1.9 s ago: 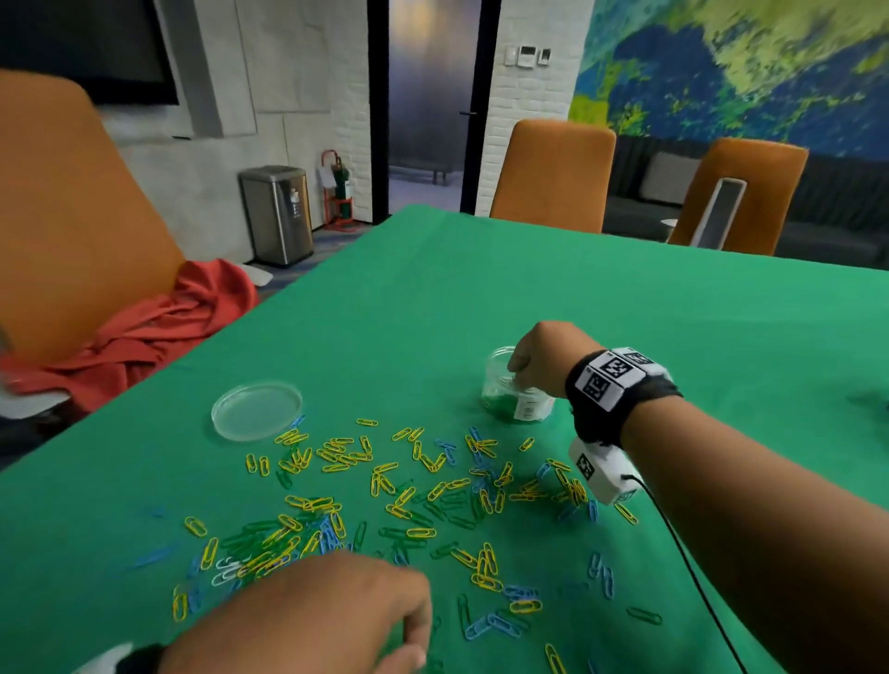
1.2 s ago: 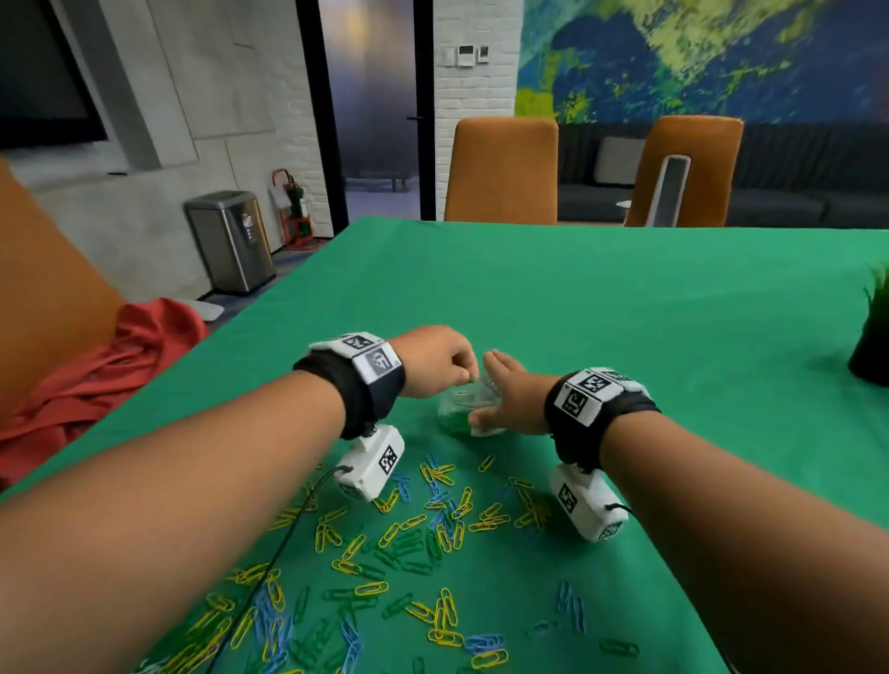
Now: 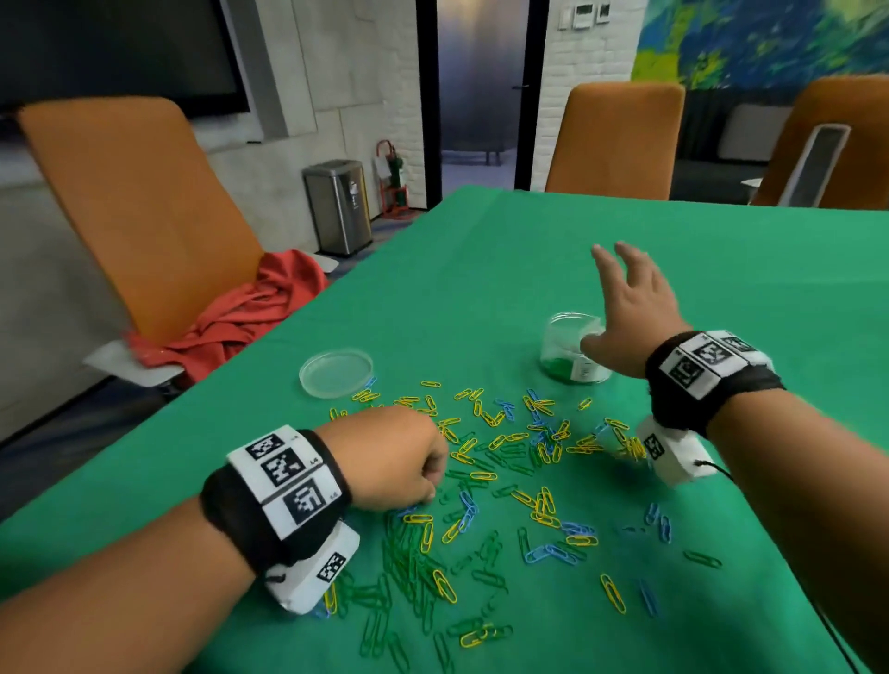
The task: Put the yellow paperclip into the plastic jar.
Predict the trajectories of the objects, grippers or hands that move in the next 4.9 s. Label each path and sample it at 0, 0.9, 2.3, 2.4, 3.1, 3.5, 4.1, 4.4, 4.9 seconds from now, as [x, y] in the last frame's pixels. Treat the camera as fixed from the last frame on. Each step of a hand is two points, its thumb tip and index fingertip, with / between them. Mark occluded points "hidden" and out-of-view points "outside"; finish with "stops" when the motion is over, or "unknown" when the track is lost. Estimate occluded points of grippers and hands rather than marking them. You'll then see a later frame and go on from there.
left hand: [430, 491]/[427, 483] [389, 611]/[373, 563] [528, 334]/[516, 338] [556, 313]/[544, 318] [566, 328]/[589, 328] [533, 404]/[535, 401] [485, 416]/[489, 421] [456, 383]/[478, 395] [490, 460]/[486, 450]
right hand: [585, 343]/[597, 257] [511, 462]/[500, 457] [565, 351]/[592, 310] [566, 351]/[594, 311] [580, 383]/[587, 321] [589, 377]/[596, 309] [550, 409]/[535, 403] [543, 438]/[539, 426] [526, 449]/[527, 436]

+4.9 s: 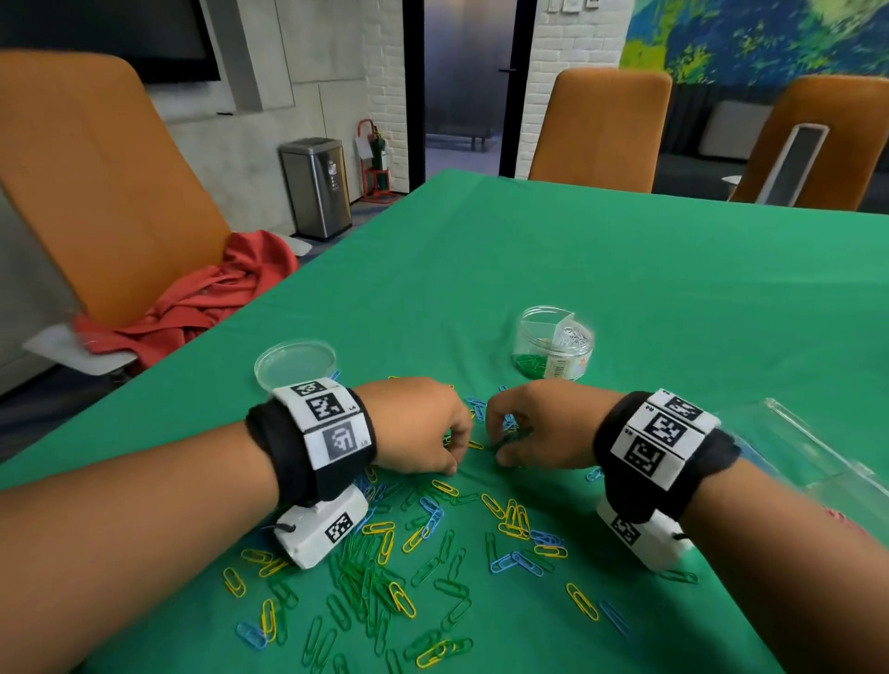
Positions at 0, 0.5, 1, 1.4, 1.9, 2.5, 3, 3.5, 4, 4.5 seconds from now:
bunch of green paperclips: hidden hidden hidden hidden hidden [543, 362] [558, 320] hidden hidden hidden
left hand: [457, 464]/[453, 454] [437, 397]/[443, 408] [424, 405]/[424, 411] [447, 446]/[449, 435] [467, 407]/[458, 404] [464, 439]/[452, 432] [493, 348]/[498, 356] [541, 307]/[561, 317] [557, 337]/[562, 331] [517, 499]/[527, 499]
right hand: [495, 453]/[497, 438] [482, 436]/[503, 429] [495, 407]/[507, 406] [512, 410]/[519, 414] [530, 373]/[527, 378] [557, 360]/[560, 349] [566, 308]/[556, 309] [617, 343]/[598, 345] [670, 575]/[666, 562] [631, 556]/[597, 541]

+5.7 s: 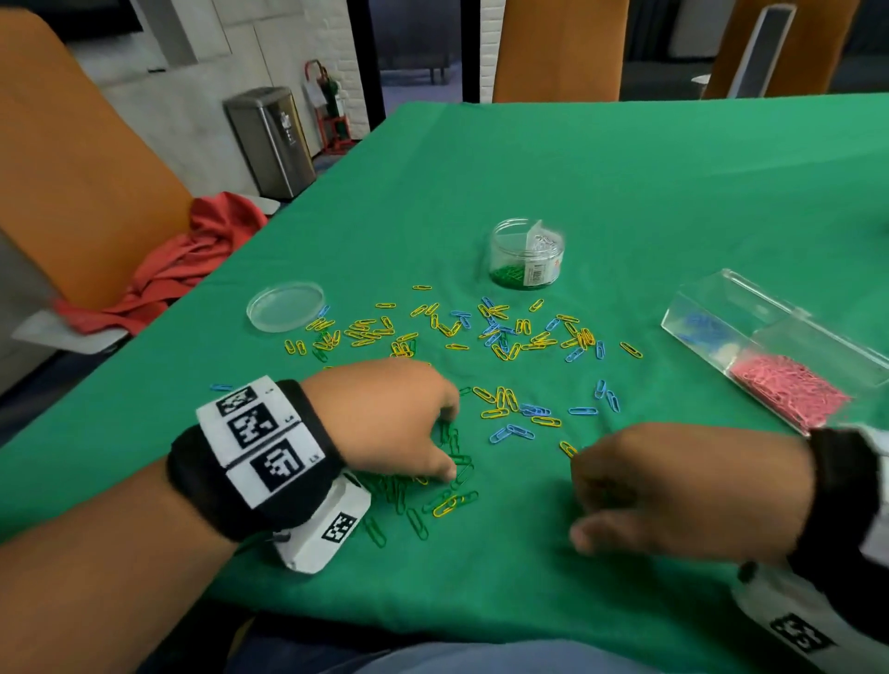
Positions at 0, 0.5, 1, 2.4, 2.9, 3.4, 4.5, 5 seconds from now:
left hand: [459, 468]/[456, 415] [458, 424]/[441, 431] [439, 449]/[441, 449] unknown
right hand: [575, 543]/[608, 516] [566, 469]/[540, 461] [476, 491]/[474, 460] unknown

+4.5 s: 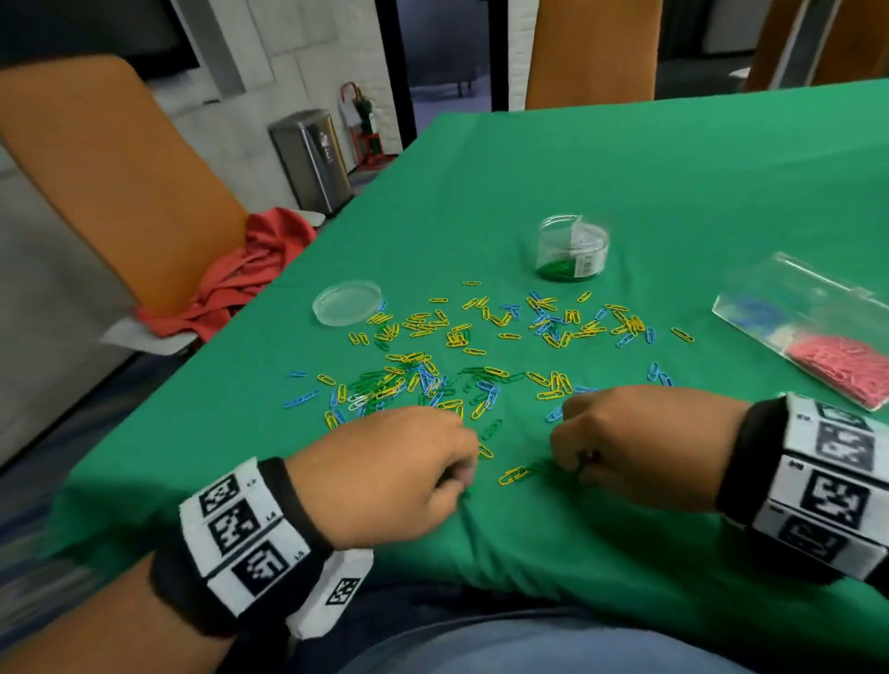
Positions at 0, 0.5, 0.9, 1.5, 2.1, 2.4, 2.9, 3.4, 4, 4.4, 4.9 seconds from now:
left hand: [456, 483]/[456, 483] [383, 443]/[393, 447] [416, 482]/[402, 465] [391, 444]/[407, 423] [386, 411]/[398, 378] [450, 286]/[453, 252] [569, 232]/[579, 228] [454, 282]/[465, 274] [362, 437]/[373, 420] [444, 514]/[471, 453] [427, 477]/[439, 467]
right hand: [579, 466]/[566, 465] [503, 402]/[476, 410] [435, 436]/[463, 424] [500, 336]/[495, 328] [573, 229]/[560, 222] [573, 228]/[567, 191] [561, 280]/[570, 211] [564, 279]/[576, 210] [547, 252]/[556, 179] [490, 440]/[496, 432] [492, 435]/[472, 434]

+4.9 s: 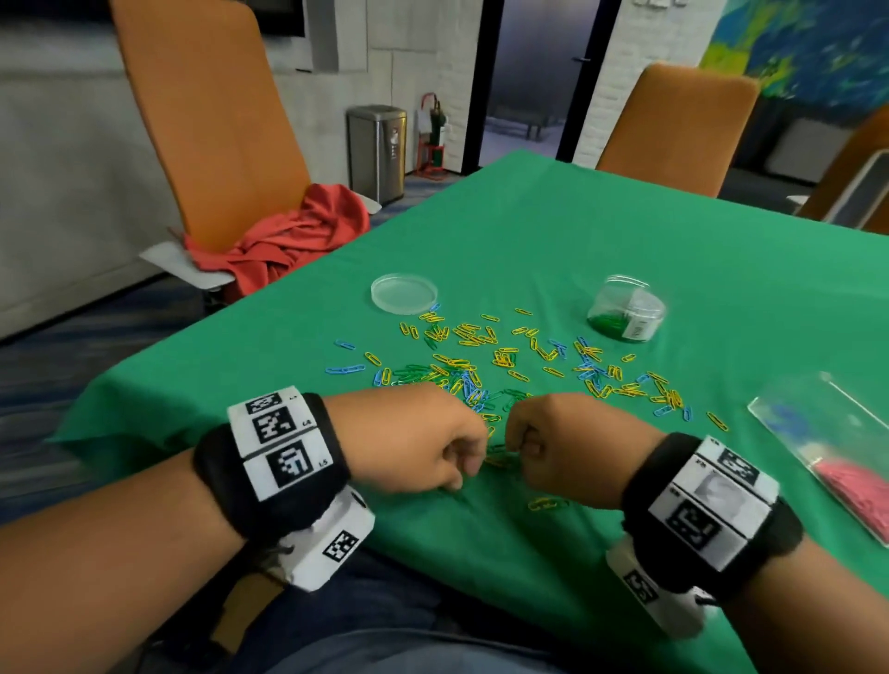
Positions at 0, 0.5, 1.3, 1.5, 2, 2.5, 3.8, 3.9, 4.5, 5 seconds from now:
bunch of green paperclips: hidden [424, 359] [487, 300] [503, 286] [540, 252] hidden hidden hidden hidden hidden
left hand: [458, 478]/[472, 472] [440, 343]/[452, 342] [466, 457]/[464, 455] [480, 456]/[478, 452] [554, 278]/[541, 281] [646, 297]/[643, 303] [501, 440]/[505, 410] [497, 435]/[501, 407] [506, 429]/[518, 398] [503, 429]/[513, 403]
right hand: [530, 456]/[509, 451] [536, 429]/[534, 431] [663, 293]/[658, 299] [649, 285]/[627, 292] [680, 333]/[666, 323] [694, 418]/[701, 410] [633, 366]/[622, 368] [609, 363]/[599, 353] [650, 359]/[620, 347] [610, 378]/[598, 369]

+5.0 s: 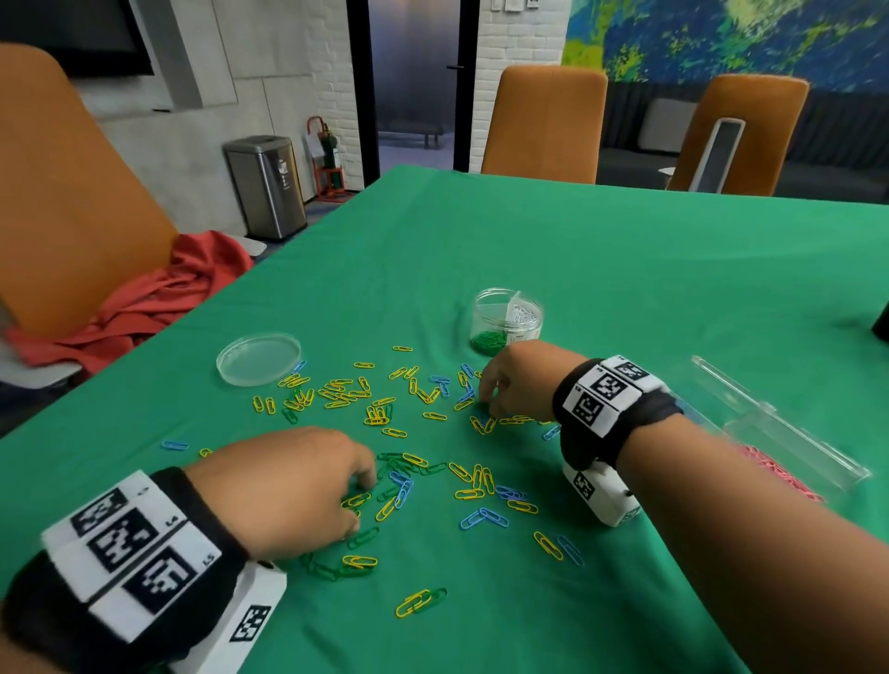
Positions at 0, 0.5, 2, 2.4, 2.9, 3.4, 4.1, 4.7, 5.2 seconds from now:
left hand: [368, 514]/[382, 474] [327, 473]/[353, 486] [312, 507]/[308, 509] [282, 489]/[272, 499] [272, 512]/[251, 519] [332, 489]/[319, 501] [387, 450]/[369, 454] [490, 279]/[480, 288] [498, 311]/[510, 297]
right hand: [494, 410]/[481, 402] [502, 365]/[489, 358] [405, 424]/[380, 431] [394, 436]/[399, 444] [461, 348]/[467, 348] [491, 299]/[491, 313] [526, 279]/[496, 277] [493, 329]/[516, 286] [490, 327]/[512, 289]

